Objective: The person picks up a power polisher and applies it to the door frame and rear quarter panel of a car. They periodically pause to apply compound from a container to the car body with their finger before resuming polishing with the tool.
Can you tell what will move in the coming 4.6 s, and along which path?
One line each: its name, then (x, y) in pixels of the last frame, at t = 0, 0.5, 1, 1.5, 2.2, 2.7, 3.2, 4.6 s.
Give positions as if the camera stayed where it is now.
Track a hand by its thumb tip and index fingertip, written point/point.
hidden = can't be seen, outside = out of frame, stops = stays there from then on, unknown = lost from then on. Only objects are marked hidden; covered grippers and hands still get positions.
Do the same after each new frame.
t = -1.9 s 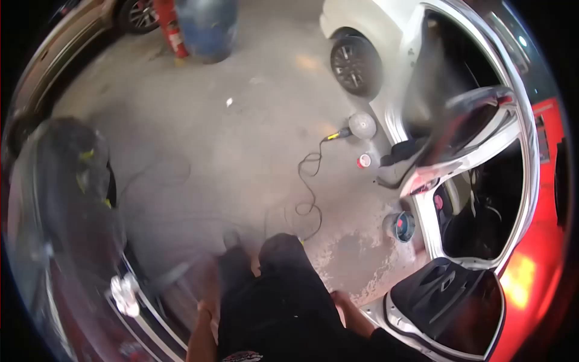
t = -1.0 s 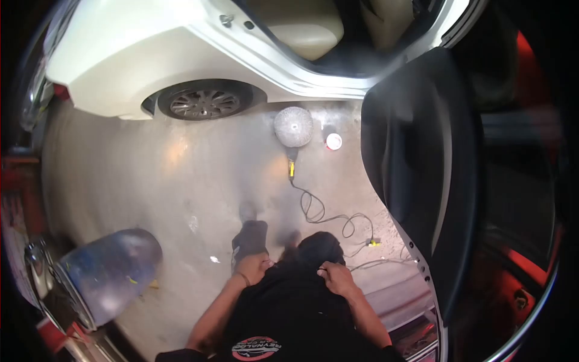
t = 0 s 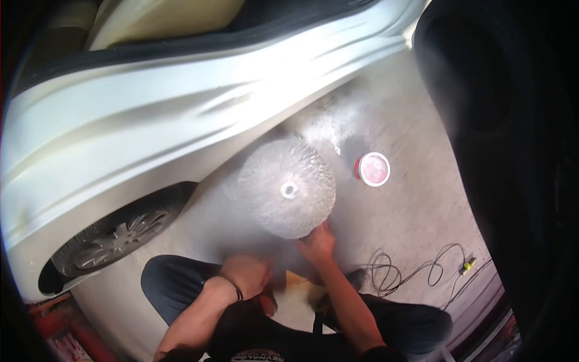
gray power polisher with wool pad: (297, 213) (306, 241) (343, 152) (348, 158) outside (358, 42) (343, 154) (261, 64)
left hand: (271, 276)/(266, 270) (307, 285)/(321, 256) (372, 199)/(368, 183) (378, 207)/(364, 182) (387, 64)/(383, 58) (406, 113)/(382, 85) (383, 194)/(357, 168) (349, 92)/(310, 109)
right hand: (296, 238)/(310, 216) (349, 315)/(300, 282) (353, 274)/(364, 248) (351, 265)/(354, 242) (395, 288)/(380, 222) (412, 219)/(380, 205) (358, 254)/(362, 248) (347, 205)/(352, 204)

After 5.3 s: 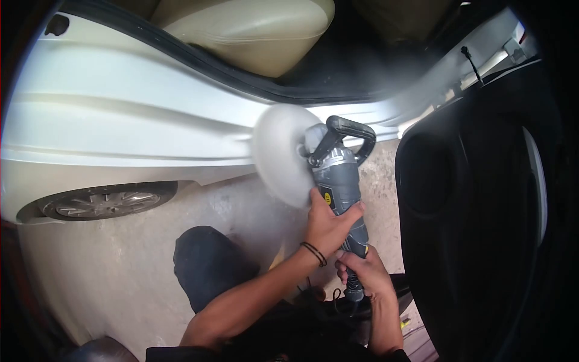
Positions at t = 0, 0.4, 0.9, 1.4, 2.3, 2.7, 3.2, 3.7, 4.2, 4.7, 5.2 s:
gray power polisher with wool pad: (336, 168) (349, 170) (346, 172) (324, 192) (344, 192) (340, 194) (319, 187) (349, 181) (359, 174) (357, 183) (341, 192)
left hand: (360, 201)/(333, 193) (363, 205)/(347, 186) (354, 210)/(347, 183) (330, 227)/(320, 198) (350, 229)/(345, 206) (362, 230)/(341, 207) (373, 224)/(324, 211) (376, 216)/(348, 199) (381, 208)/(360, 186) (375, 217)/(357, 192) (366, 224)/(345, 201)
right hand: (337, 254)/(339, 256) (336, 247)/(338, 251) (322, 243)/(327, 241) (288, 257)/(289, 258) (319, 261)/(325, 257) (337, 276)/(336, 274) (348, 287)/(342, 281) (359, 273)/(356, 270) (359, 258)/(358, 256) (349, 266)/(349, 261) (340, 270)/(343, 268)

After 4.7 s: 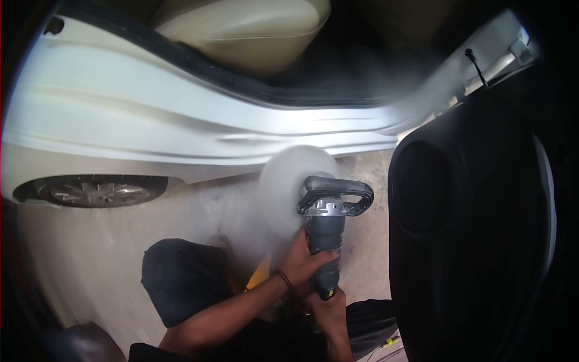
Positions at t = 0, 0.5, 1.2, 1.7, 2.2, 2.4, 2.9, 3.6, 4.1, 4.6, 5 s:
gray power polisher with wool pad: (325, 217) (309, 224) (250, 216) (243, 216) (175, 136) (240, 155) (282, 169) (322, 183) (313, 212) (325, 207) (322, 202)
left hand: (334, 252)/(323, 226) (325, 257)/(311, 232) (285, 273)/(240, 250) (287, 273)/(237, 248) (249, 227)/(188, 203) (298, 219)/(250, 208) (319, 217)/(279, 204) (341, 225)/(316, 208) (325, 256)/(311, 230) (309, 251)/(319, 231) (303, 243)/(313, 224)
right hand: (308, 292)/(313, 287) (299, 294)/(306, 293) (282, 320)/(278, 313) (281, 318)/(277, 311) (248, 306)/(249, 298) (277, 299)/(278, 293) (294, 289)/(296, 285) (311, 284)/(313, 286) (297, 305)/(300, 293) (243, 290)/(245, 284) (231, 271)/(234, 271)

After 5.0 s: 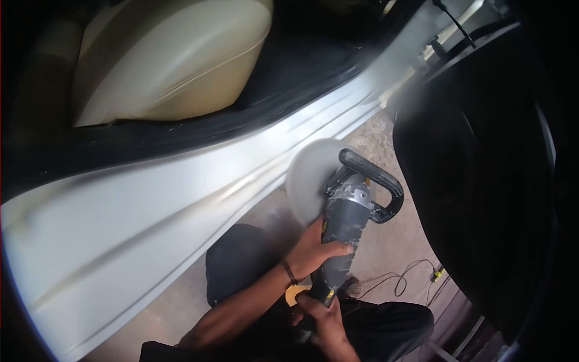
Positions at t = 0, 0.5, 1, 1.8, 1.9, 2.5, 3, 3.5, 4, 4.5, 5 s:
gray power polisher with wool pad: (349, 201) (352, 208) (354, 208) (358, 205) (358, 206) (360, 203) (365, 208) (346, 220) (345, 219) (342, 220) (345, 225)
left hand: (353, 248)/(348, 223) (352, 249)/(354, 228) (352, 247)/(353, 223) (363, 247)/(362, 224) (362, 248)/(361, 224) (367, 244)/(366, 218) (367, 244)/(363, 216) (354, 253)/(351, 229) (349, 253)/(345, 232) (349, 256)/(345, 234) (352, 255)/(353, 236)
right hand: (300, 300)/(300, 297) (373, 267)/(378, 262) (382, 188)/(383, 175) (369, 173)/(378, 175) (369, 172)/(378, 175) (366, 171)/(380, 181) (363, 210)/(379, 205) (333, 290)/(343, 276) (314, 291)/(316, 290) stops

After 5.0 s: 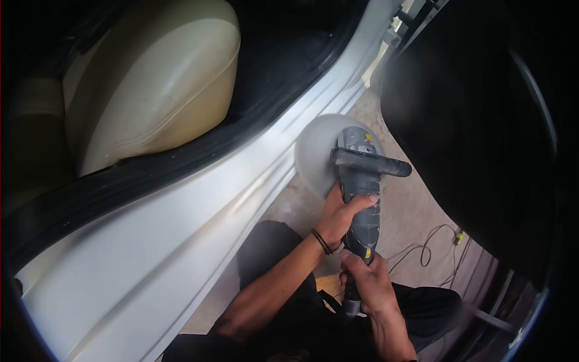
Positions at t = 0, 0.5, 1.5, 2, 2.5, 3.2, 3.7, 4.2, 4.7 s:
gray power polisher with wool pad: (358, 167) (365, 169) (358, 196) (369, 190) (384, 189) (369, 186) (380, 200) (384, 204) (367, 235)
left hand: (375, 196)/(368, 183) (377, 196)/(373, 184) (372, 228)/(366, 213) (379, 219)/(369, 201) (389, 220)/(378, 200) (380, 220)/(361, 197) (392, 240)/(370, 209) (396, 238)/(374, 213) (395, 249)/(377, 233)
right hand: (341, 251)/(343, 257) (340, 247)/(340, 253) (341, 282)/(341, 286) (346, 267)/(345, 270) (350, 257)/(347, 262) (338, 259)/(335, 262) (349, 290)/(346, 291) (362, 276)/(359, 280) (392, 294)/(396, 293)

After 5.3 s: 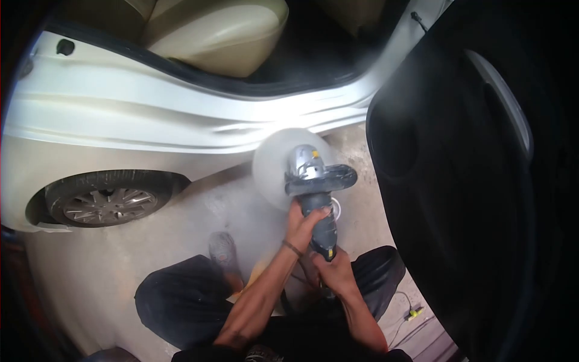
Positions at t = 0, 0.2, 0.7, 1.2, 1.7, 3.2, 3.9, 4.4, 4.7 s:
gray power polisher with wool pad: (310, 184) (323, 183) (323, 202) (316, 134) (325, 123) (331, 119) (322, 139) (282, 164) (300, 170)
left hand: (325, 209)/(316, 194) (334, 207)/(331, 197) (333, 227)/(324, 208) (311, 162)/(305, 139) (317, 147)/(312, 127) (326, 146)/(318, 124) (326, 165)/(317, 149) (302, 190)/(287, 173) (314, 195)/(306, 180)
right hand: (312, 253)/(315, 252) (317, 249)/(319, 249) (299, 261)/(299, 262) (256, 179)/(253, 178) (268, 157)/(264, 158) (283, 161)/(281, 161) (301, 199)/(300, 201) (291, 227)/(291, 229) (304, 234)/(306, 235)

